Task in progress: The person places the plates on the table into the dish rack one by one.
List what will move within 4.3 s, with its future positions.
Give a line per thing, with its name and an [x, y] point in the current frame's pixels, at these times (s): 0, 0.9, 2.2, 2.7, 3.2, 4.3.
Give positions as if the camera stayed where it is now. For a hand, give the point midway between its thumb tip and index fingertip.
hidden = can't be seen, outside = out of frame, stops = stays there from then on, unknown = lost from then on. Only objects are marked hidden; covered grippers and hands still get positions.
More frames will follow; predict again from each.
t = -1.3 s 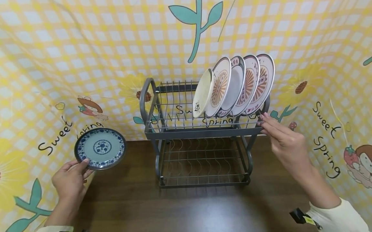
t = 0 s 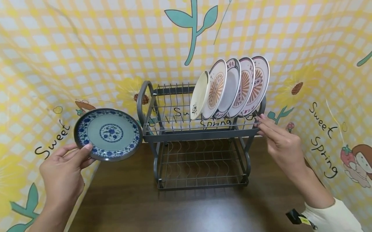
blue floral patterned plate: [109, 134] [147, 129] [196, 132] [199, 132] [211, 118] [204, 64]
left hand: [85, 141] [119, 133] [165, 132] [168, 132] [157, 126] [159, 124]
right hand: [250, 127] [250, 127] [221, 129] [218, 132] [233, 122] [220, 78]

